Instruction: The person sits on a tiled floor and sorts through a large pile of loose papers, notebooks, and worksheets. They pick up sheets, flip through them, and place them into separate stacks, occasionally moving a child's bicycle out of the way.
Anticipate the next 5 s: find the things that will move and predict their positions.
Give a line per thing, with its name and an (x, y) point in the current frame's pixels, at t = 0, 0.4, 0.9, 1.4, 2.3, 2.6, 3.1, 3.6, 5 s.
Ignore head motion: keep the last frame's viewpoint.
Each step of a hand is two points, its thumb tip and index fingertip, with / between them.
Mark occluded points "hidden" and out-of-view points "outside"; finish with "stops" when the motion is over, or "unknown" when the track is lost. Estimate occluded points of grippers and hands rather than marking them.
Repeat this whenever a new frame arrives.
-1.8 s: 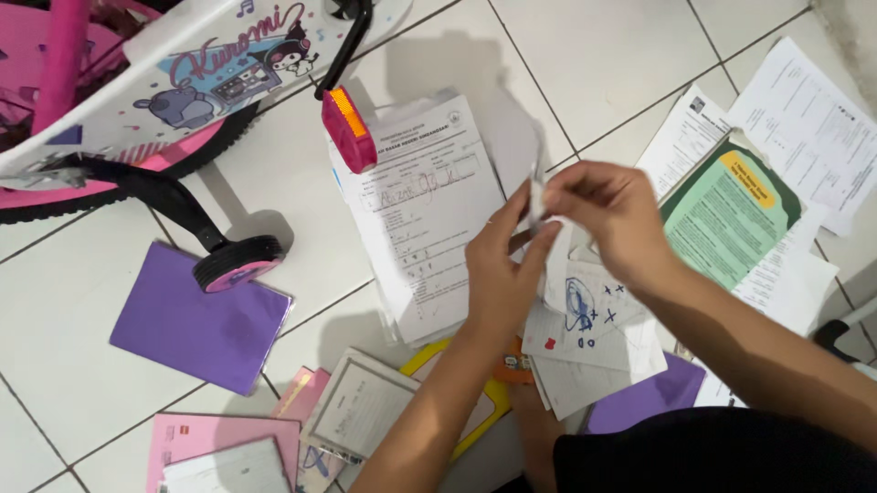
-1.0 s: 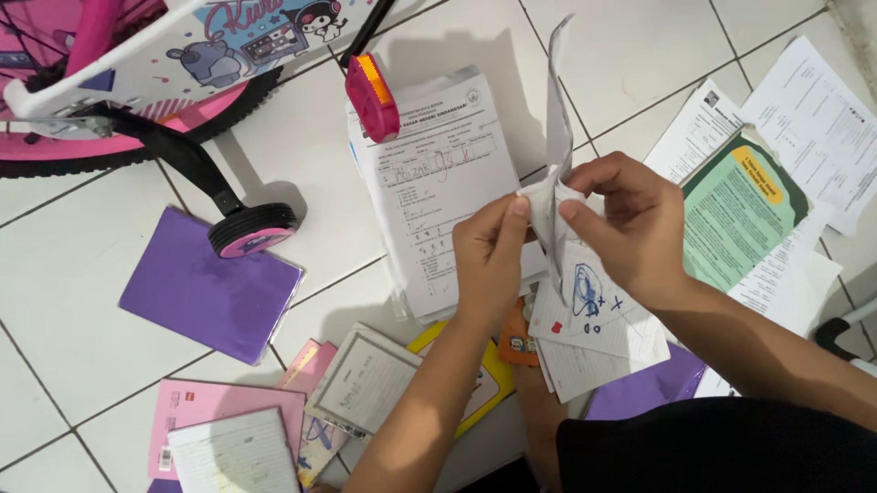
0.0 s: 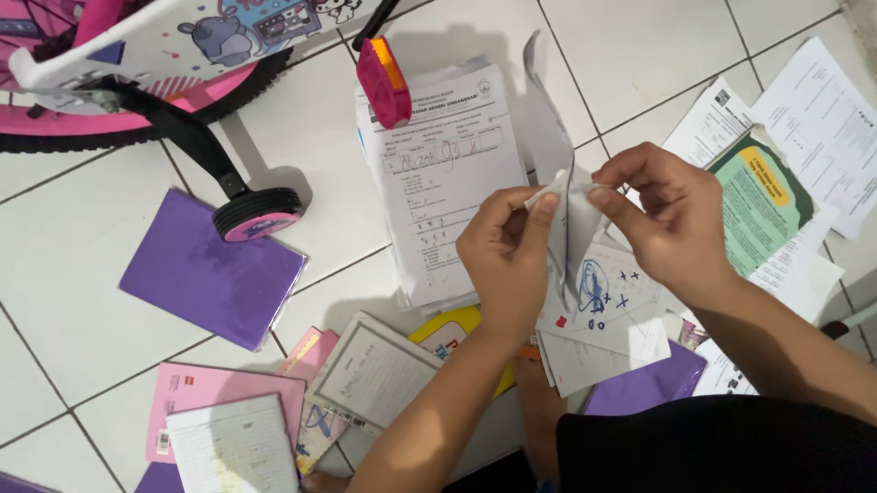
stapled math worksheet with pyramid diagram: (562, 171) (557, 174) (502, 195) (484, 196) (459, 179) (448, 184) stops
loose papers with blue doodles: (600, 304) (600, 304) (600, 304) (600, 304) (600, 304) (600, 304) (600, 304) (600, 304) (654, 351)
left hand: (548, 197)/(547, 197) (546, 209)/(547, 210) (442, 173)/(451, 163) (357, 120)/(388, 106) (413, 200)/(381, 176) (395, 210)/(349, 200) (407, 223)/(356, 209) (501, 228)/(491, 185) (598, 314)/(606, 294)
right hand: (594, 196)/(599, 185) (567, 211)/(575, 212) (532, 190)/(539, 158) (545, 211)/(532, 192) (511, 180)/(518, 166) (509, 186)/(526, 157) (501, 184)/(525, 148) (644, 208)/(647, 177) (718, 357)/(760, 310)

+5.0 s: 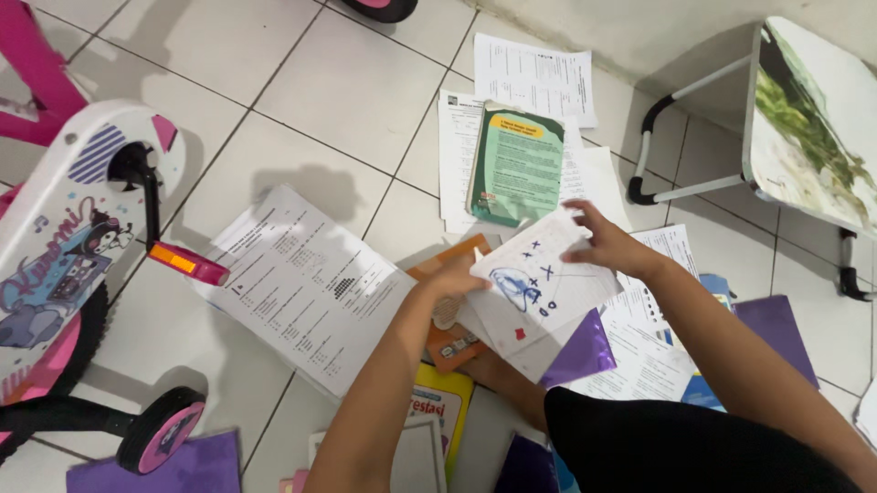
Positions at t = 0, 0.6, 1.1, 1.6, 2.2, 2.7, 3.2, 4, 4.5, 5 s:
loose papers with blue doodles: (541, 281) (604, 206) (634, 127) (422, 256) (307, 346) outside outside stops
orange book: (449, 304) (475, 317) (481, 277) outside (233, 471) stops
shiny purple notebook: (581, 352) (581, 352) (581, 352) (581, 352) (581, 352) (581, 352) (564, 303) (627, 255) (695, 401) (692, 378)
left hand: (489, 286)/(486, 268) (460, 276)/(449, 254) (478, 264)/(478, 244) outside (222, 396)/(207, 378) outside unknown
right hand: (564, 256)/(565, 207) (639, 208)/(631, 190) (655, 156)/(647, 127) (441, 244)/(440, 226) (363, 325)/(350, 310) (496, 262)/(483, 258) (539, 240)/(539, 228) (634, 248)/(630, 232) (696, 414)/(674, 394) (579, 226)/(582, 223)

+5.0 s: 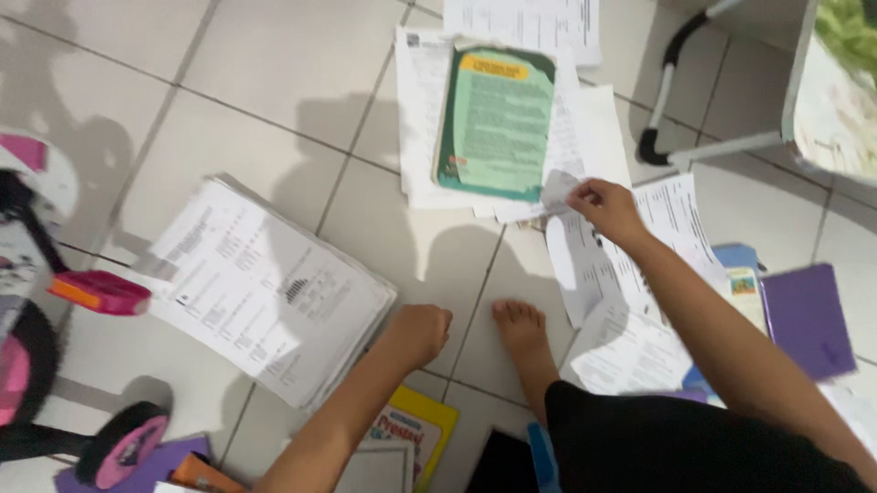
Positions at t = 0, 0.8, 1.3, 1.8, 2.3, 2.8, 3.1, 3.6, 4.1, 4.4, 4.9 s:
green textbook: (496, 120) (597, 115) (655, 244) (655, 244) (655, 244) (655, 244) (655, 244) (655, 244) (655, 244) hidden hidden
two-column printed worksheet: (565, 137) (565, 137) (565, 137) (551, 120) (539, 123) (489, 62) (476, 63) outside (494, 75) (380, 117) (356, 218)
worksheet with school letterhead: (419, 116) (419, 116) (419, 116) (460, 109) (450, 100) (419, 102) (413, 97) (387, 96) stops
blank white sheet: (603, 134) (603, 134) (603, 134) (603, 134) (603, 134) (603, 134) (507, 25) (484, 63) stops
left hand: (446, 334)/(440, 332) (219, 328)/(196, 328) (479, 146)/(474, 100) (462, 119)/(412, 83) (444, 135)/(387, 96) (410, 159)/(370, 122) (403, 188)/(365, 147) (408, 191)/(369, 148) (414, 64)/(383, 24) (276, 116)/(276, 130) (231, 224)/(234, 223)
right hand: (572, 205)/(577, 198) (610, 159)/(616, 126) (614, 278)/(615, 260) (551, 71)/(574, 34) (554, 87)/(565, 69) (491, 14)/outside (521, 70)/(545, 34) (625, 5)/outside (451, 3)/outside (395, 19)/(394, 9) (384, 16)/(396, 30)

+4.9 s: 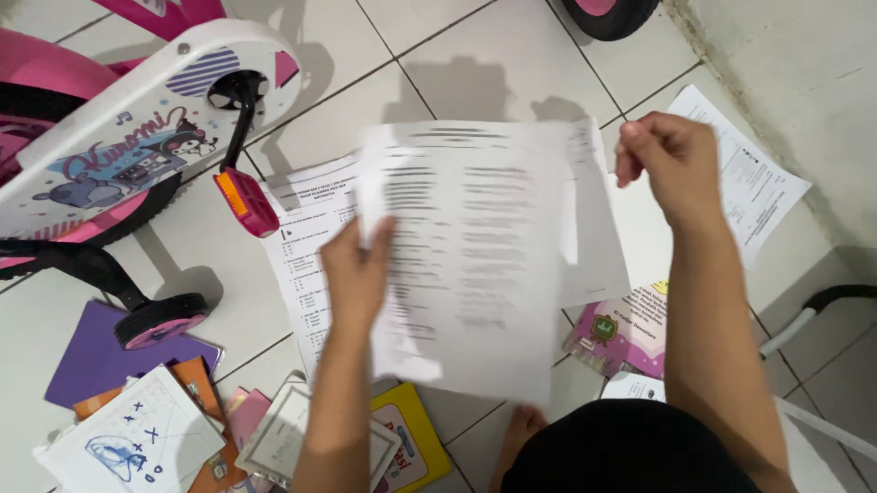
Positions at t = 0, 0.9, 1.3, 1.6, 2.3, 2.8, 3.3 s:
two-column printed worksheet: (463, 260) (349, 273) (336, 270) stops
worksheet with school letterhead: (586, 219) (586, 219) (558, 208) (553, 207) (594, 241) (438, 250) (419, 228)
left hand: (387, 222)/(385, 219) (311, 258)/(271, 247) (459, 272)/(457, 246) (501, 278)/(499, 260) (508, 243)/(509, 222) (420, 255)/(414, 248) (386, 254)/(374, 237)
right hand: (627, 141)/(627, 156) (557, 240)/(591, 214) (508, 264)/(528, 237) (519, 263)/(525, 247) (634, 241)/(627, 237) (444, 315)/(442, 299) (497, 240)/(502, 199)

